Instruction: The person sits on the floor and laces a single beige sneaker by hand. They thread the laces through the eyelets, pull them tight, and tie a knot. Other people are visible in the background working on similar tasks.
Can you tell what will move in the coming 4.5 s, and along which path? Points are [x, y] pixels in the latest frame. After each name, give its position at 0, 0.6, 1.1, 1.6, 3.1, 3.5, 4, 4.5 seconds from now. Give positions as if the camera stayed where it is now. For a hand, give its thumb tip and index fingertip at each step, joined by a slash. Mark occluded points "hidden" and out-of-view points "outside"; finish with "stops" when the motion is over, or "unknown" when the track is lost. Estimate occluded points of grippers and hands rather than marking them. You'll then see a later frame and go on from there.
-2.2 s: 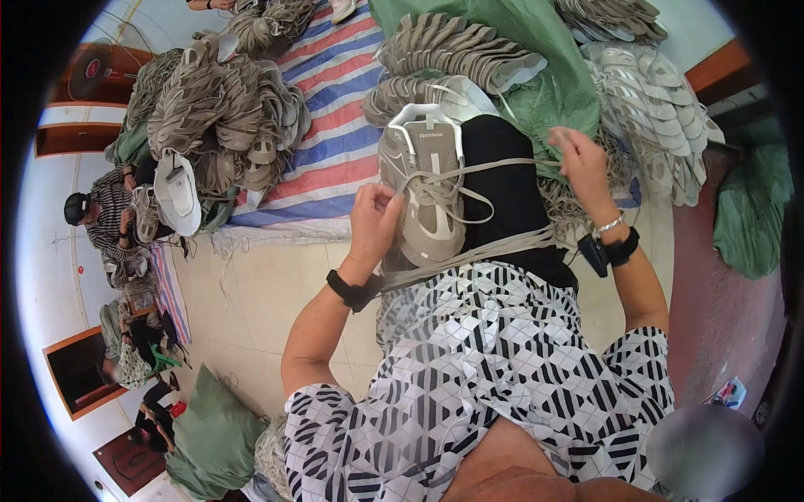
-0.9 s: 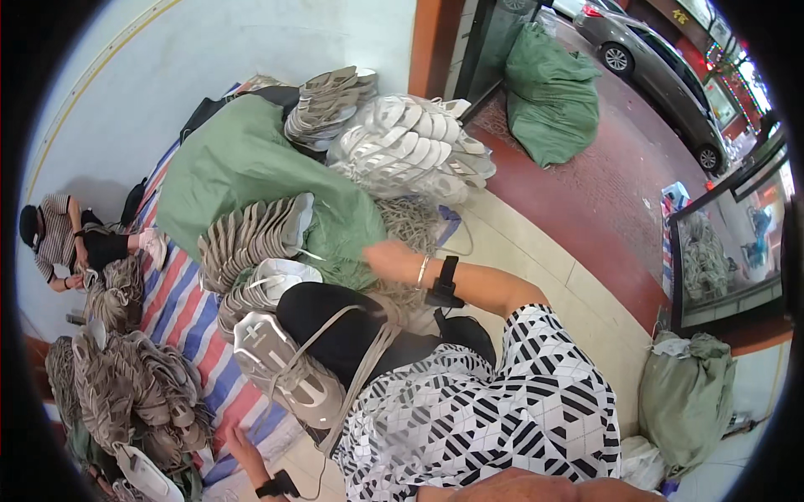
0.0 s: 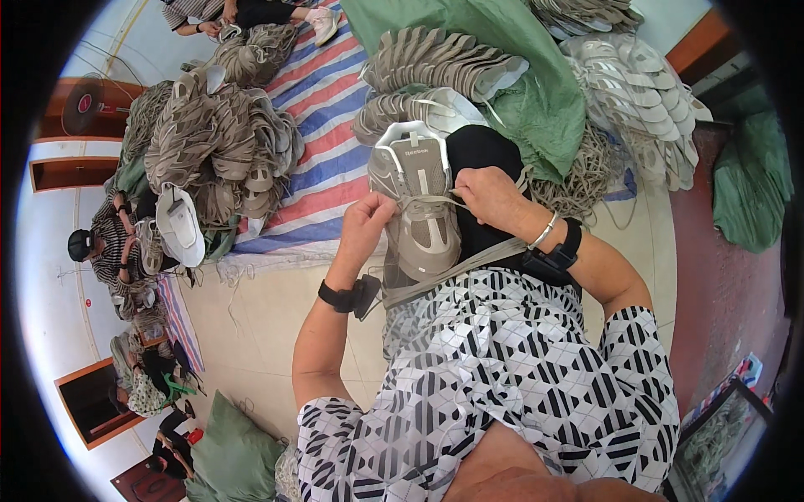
left hand: [393, 203]/[395, 214] [399, 196]/[397, 205] [391, 196]/[402, 177] [410, 188]/[403, 189] [344, 195]/[350, 185] [406, 182]/[414, 170] [384, 195]/[384, 185] [384, 210]/[374, 206]
right hand: [461, 191]/[468, 194] [461, 191]/[461, 188] [454, 188]/[452, 182] [441, 189]/[443, 184] [564, 114]/[559, 118] [467, 247]/[466, 241] [483, 146]/[481, 153] [521, 132]/[515, 136]

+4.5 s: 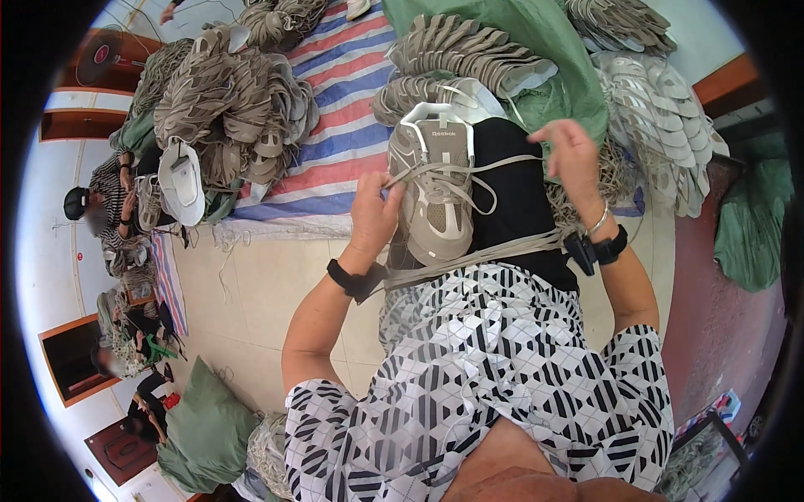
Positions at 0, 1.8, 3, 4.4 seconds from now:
left hand: [399, 186]/[389, 182] [277, 185]/[286, 183] [408, 173]/[412, 182] [403, 166]/[404, 153]
right hand: [548, 130]/[542, 133] [494, 183]/[494, 182] [479, 170]/[489, 171] [449, 161]/[450, 155]

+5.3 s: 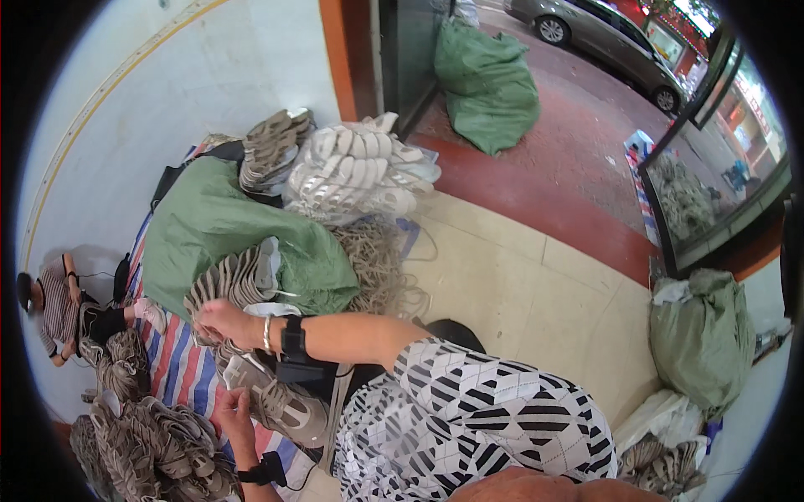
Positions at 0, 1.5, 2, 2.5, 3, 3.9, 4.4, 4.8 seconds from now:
left hand: [244, 394]/[246, 395] [258, 403]/[256, 405] [260, 396]/[257, 395] [267, 391]/[262, 387] [258, 386]/[252, 379] [250, 389]/[244, 385] [259, 384]/[259, 389] [262, 388]/[260, 392]
right hand: [200, 324]/[202, 329] [263, 358]/[266, 360] [263, 358]/[263, 360] [260, 347]/[260, 348] [243, 373]/[240, 367] [257, 364]/[256, 364] [271, 370]/[271, 367] [267, 372]/[263, 369]

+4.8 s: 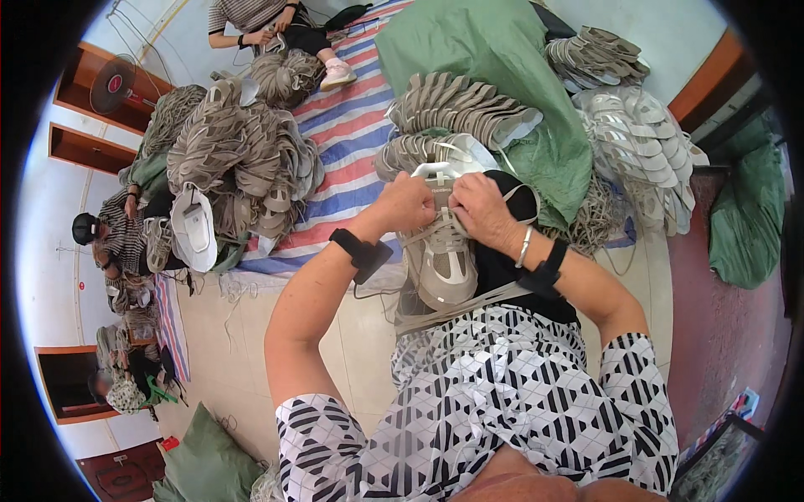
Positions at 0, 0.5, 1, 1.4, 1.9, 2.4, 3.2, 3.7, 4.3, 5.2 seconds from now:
left hand: [430, 215]/[422, 214] [427, 210]/[418, 212] [353, 169]/[364, 172] [297, 160]/[305, 151] [342, 203]/[347, 200] [430, 226]/[431, 222] [418, 233]/[414, 213] [387, 198]/[388, 195] [356, 231]/[360, 230] [406, 214]/[408, 219]
right hand: [456, 211]/[456, 205] [468, 216]/[483, 216] [469, 228]/[479, 224] [506, 150]/[518, 177] [604, 176]/[594, 177] [486, 217]/[477, 205] [550, 192]/[550, 195] [482, 242]/[482, 232] [519, 221]/[521, 228] [476, 211]/[479, 209]

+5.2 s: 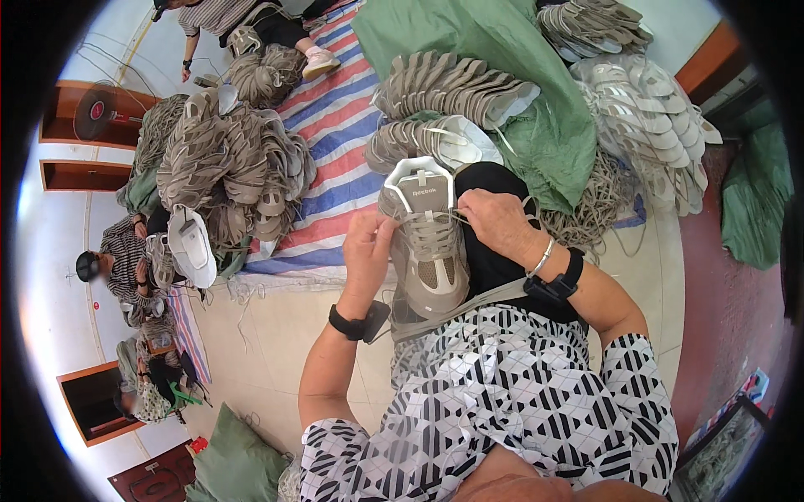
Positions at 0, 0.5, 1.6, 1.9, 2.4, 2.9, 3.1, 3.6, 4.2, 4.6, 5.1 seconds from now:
flat beige shoelace: [431, 227] [432, 228] [432, 233] [433, 233] [437, 229] [446, 231] [465, 228] [451, 220] [431, 235] [435, 224] [452, 207]
left hand: [390, 220]/[393, 223] [397, 223]/[403, 236] [407, 225]/[408, 209] [401, 220]/[403, 208] [434, 210]/[436, 204] [451, 234]/[441, 229] [456, 228]/[444, 225] [406, 220]/[408, 201] [395, 229]/[397, 215] [417, 225]/[406, 222] [399, 214]/[392, 210]
right hand: [466, 209]/[469, 206] [464, 215]/[465, 213] [469, 209]/[466, 206] [455, 210]/[460, 207] [459, 220]/[466, 211] [477, 215]/[486, 209] [497, 174]/[502, 195] [742, 132]/[732, 129] [419, 220]/[417, 216] [465, 146]/[471, 148] [701, 123]/[705, 134]

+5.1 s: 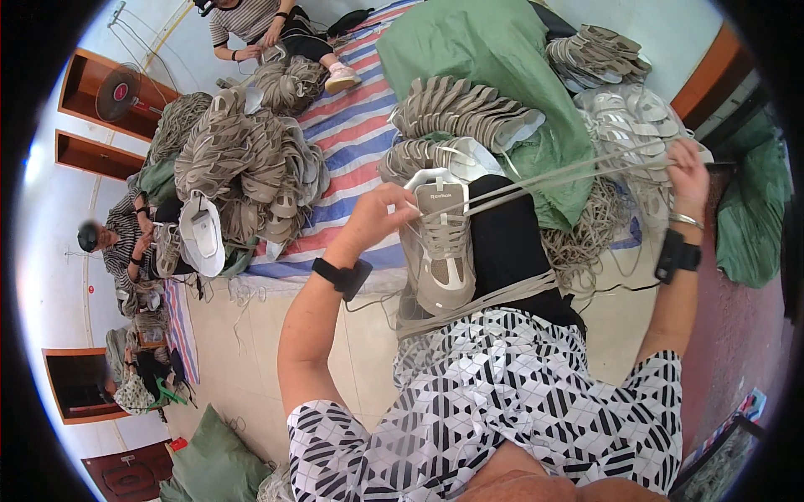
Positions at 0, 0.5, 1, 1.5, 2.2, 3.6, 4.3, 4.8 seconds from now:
beige sneaker with white collar: [438, 241] [449, 247] [429, 247] [436, 242] [434, 243] [435, 243] [432, 235] [431, 257]
flat beige shoelace: [459, 217] [467, 215] [433, 233] [439, 228] [439, 229] [440, 230] [439, 217] [434, 236]
left hand: [412, 217]/[405, 214] [428, 185]/[439, 189] [256, 229]/[262, 224] [398, 219]/[403, 220] [404, 226]/[411, 230] [408, 224]/[419, 206] [415, 144]/[407, 146] [405, 154]/[417, 158]
right hand: [681, 135]/[685, 144] [753, 157]/[748, 162] [568, 187]/[568, 192] [475, 211]/[477, 211] [476, 211]/[472, 211] [476, 212]/[471, 209] [428, 122]/[429, 134] [422, 207]/[422, 207]

